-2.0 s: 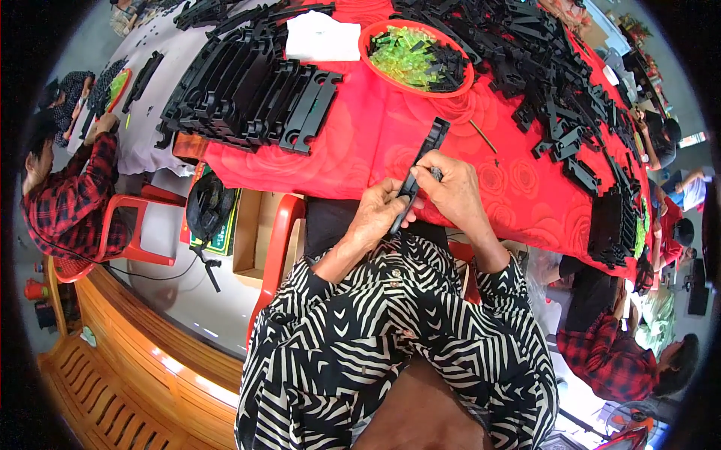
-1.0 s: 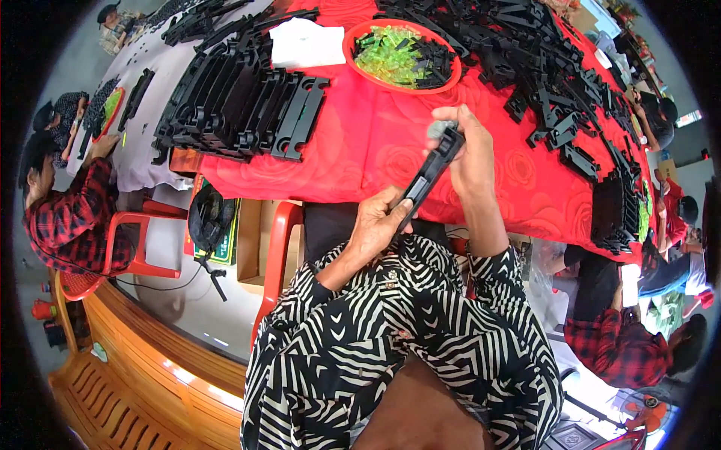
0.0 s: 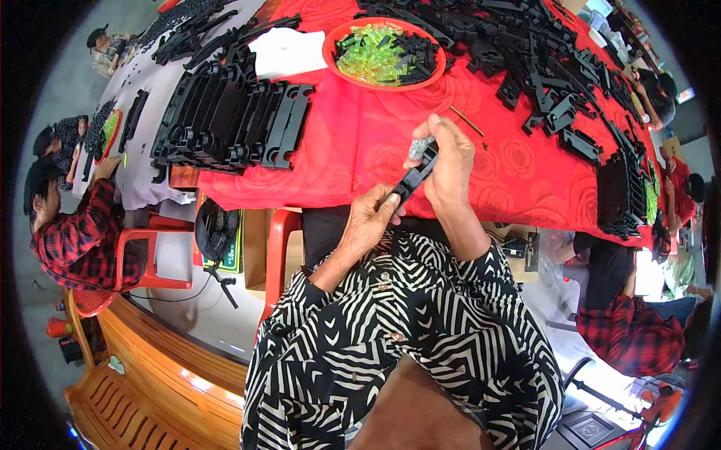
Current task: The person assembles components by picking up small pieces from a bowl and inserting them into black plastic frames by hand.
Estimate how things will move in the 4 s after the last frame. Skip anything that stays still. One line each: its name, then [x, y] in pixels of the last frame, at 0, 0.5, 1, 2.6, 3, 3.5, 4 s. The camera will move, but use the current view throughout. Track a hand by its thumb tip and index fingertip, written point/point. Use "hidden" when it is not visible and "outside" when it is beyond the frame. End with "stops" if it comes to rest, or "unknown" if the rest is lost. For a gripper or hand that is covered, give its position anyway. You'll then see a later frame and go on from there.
long black plastic frame: [413, 179] [408, 186] [405, 195] [415, 190] [414, 187] [402, 198] [400, 197]
left hand: [397, 196]/[401, 203] [399, 197]/[400, 212] [402, 199]/[404, 214] [400, 207]/[406, 200] [397, 206]/[402, 199] [390, 203]/[393, 195] [387, 202]/[389, 193]

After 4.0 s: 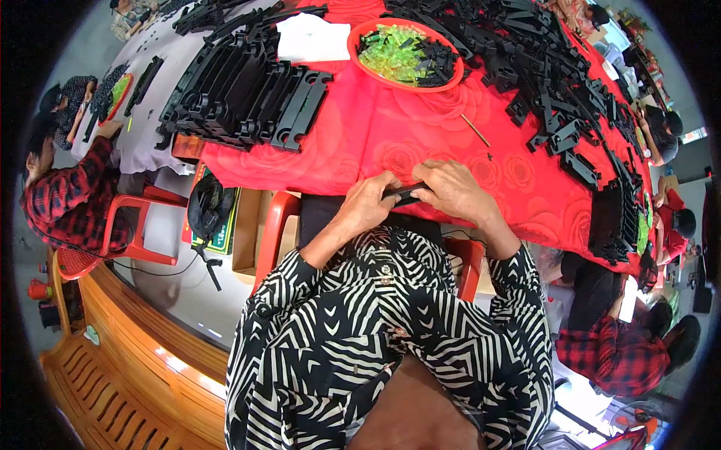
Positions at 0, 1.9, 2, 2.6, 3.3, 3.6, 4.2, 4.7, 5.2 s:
long black plastic frame: [406, 193] [369, 161] [369, 161] [374, 156] [375, 154] [367, 163] [363, 165] [366, 166] [372, 182]
left hand: [392, 197]/[394, 188] [384, 174]/[376, 177] [385, 175]/[377, 178] [400, 184]/[398, 189] [374, 160]/[349, 152] [363, 158]/[361, 159] [366, 165]/[366, 164] [335, 133]/[346, 141] [349, 154]/[352, 162]
right hand: [418, 190]/[425, 179] [400, 177]/[396, 167] [400, 177]/[396, 167] [407, 176]/[403, 160] [402, 172]/[404, 160] [395, 178]/[397, 167] [389, 176]/[393, 170] [384, 176]/[395, 177] [382, 190]/[393, 193]

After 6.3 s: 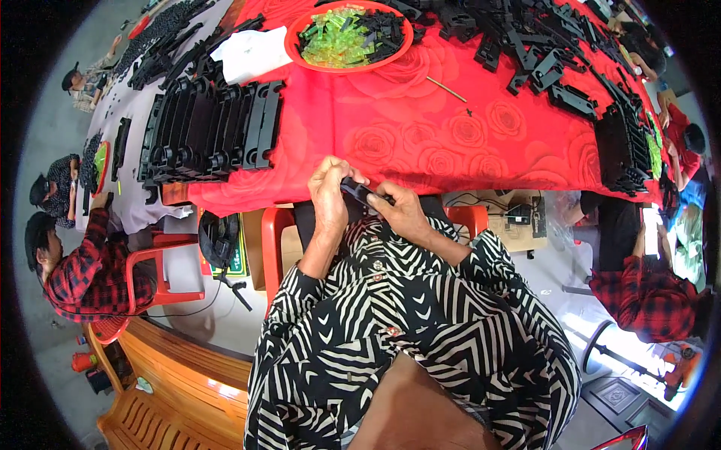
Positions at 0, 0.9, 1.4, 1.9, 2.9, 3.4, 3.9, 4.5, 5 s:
long black plastic frame: [363, 193] [369, 205] [369, 206] [362, 172] [419, 152] [415, 164] [405, 171] [392, 178] [379, 200]
left hand: [343, 165]/[346, 174] [356, 183]/[361, 190] [354, 183]/[358, 190] [349, 131]/[355, 147] [398, 175]/[392, 187] [401, 183]/[397, 195] [401, 180]/[399, 197] [393, 181]/[397, 197] [381, 182]/[390, 195]
right hand: [370, 199]/[377, 201] [376, 207]/[382, 204] [379, 207]/[383, 202] [372, 184]/[366, 180] [461, 78]/[441, 83] [449, 94]/[437, 101] [428, 107]/[418, 115] [408, 114]/[398, 122] [389, 119]/[387, 129]

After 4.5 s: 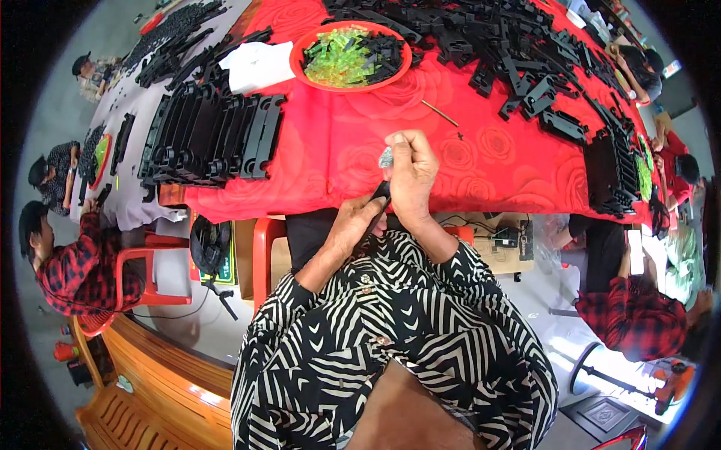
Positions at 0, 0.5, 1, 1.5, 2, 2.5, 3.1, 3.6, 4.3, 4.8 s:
long black plastic frame: [381, 196] [368, 217] [367, 218] [377, 189] [366, 187] [367, 188] [372, 185] [368, 191] [365, 189] [361, 194]
thin brass rod tool: [439, 112] [439, 112] [439, 112] [439, 112] [439, 112] [432, 107] [378, 151] [356, 178] hidden hidden
left hand: [382, 199]/[385, 215] [371, 200]/[379, 213] [371, 193]/[377, 213] [370, 198]/[376, 207] [361, 201]/[366, 208] [359, 203]/[360, 213] [364, 199]/[363, 217] [363, 198]/[361, 218] [368, 190]/[364, 213] [367, 191]/[362, 209]
right hand: [399, 135]/[390, 143] [381, 139]/[378, 148] [377, 142]/[375, 146] [401, 121]/[381, 129] [440, 114]/[444, 102] [438, 114]/[440, 104] [398, 116]/[386, 105] [371, 138]/[359, 130] [367, 146]/[352, 146] [357, 144]/[344, 149]

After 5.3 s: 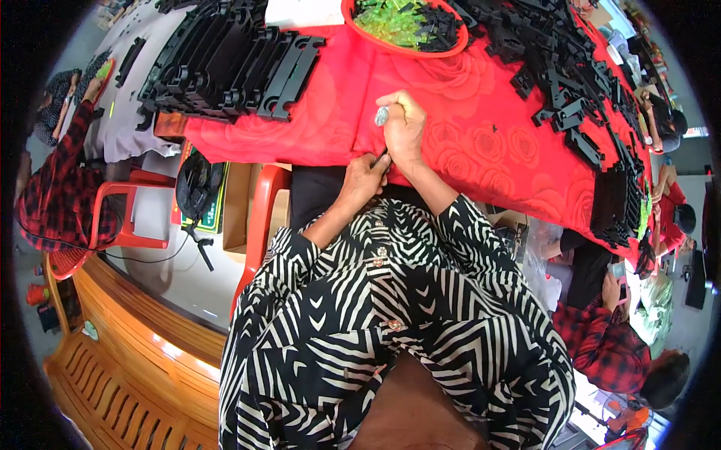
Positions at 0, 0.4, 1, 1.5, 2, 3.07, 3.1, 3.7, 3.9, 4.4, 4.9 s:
long black plastic frame: [383, 160] [391, 152] [394, 152] [387, 154] [386, 144] [167, 46] [171, 44] hidden hidden hidden hidden
left hand: [387, 158]/[386, 172] [382, 165]/[385, 172] [387, 160]/[383, 178] [384, 157]/[377, 180] [380, 154]/[372, 168] [166, 46]/[157, 57] [169, 46]/[158, 57] [297, 50]/[288, 62] [368, 108]/[354, 118] [371, 123]/[357, 133] [376, 125]/[361, 134]
right hand: [396, 103]/[380, 103] [499, 90]/[490, 83] [475, 97]/[486, 90] [474, 102]/[476, 98] [470, 102]/[473, 98] [475, 110]/[475, 104] [475, 110]/[476, 105] [474, 112]/[476, 108] [468, 107]/[470, 103] [466, 55]/[473, 48] [480, 59]/[487, 56]

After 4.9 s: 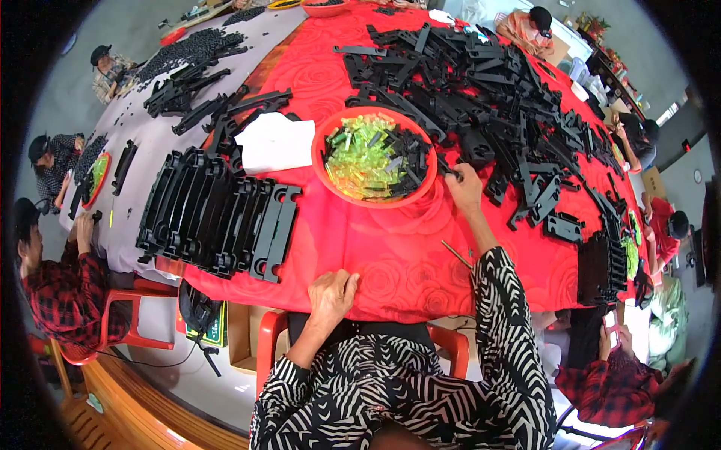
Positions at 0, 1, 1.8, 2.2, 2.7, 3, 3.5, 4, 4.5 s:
long black plastic frame: [447, 166] [358, 270] [371, 283] [373, 283] [377, 283] [379, 281] [378, 284] stops
small translucent green piece: hidden hidden hidden hidden hidden hidden hidden [393, 258] [372, 292]
left hand: [357, 276]/[345, 286] [362, 292]/[364, 287] [364, 305]/[367, 309] stops
right hand: [450, 174]/[457, 168] [372, 331]/[361, 321] [415, 206]/[413, 200] [363, 169]/[365, 171] [362, 174]/[371, 170] [353, 155]/[358, 147] [353, 156]/[356, 150] [403, 249]/[395, 248] [381, 283]/[381, 280]

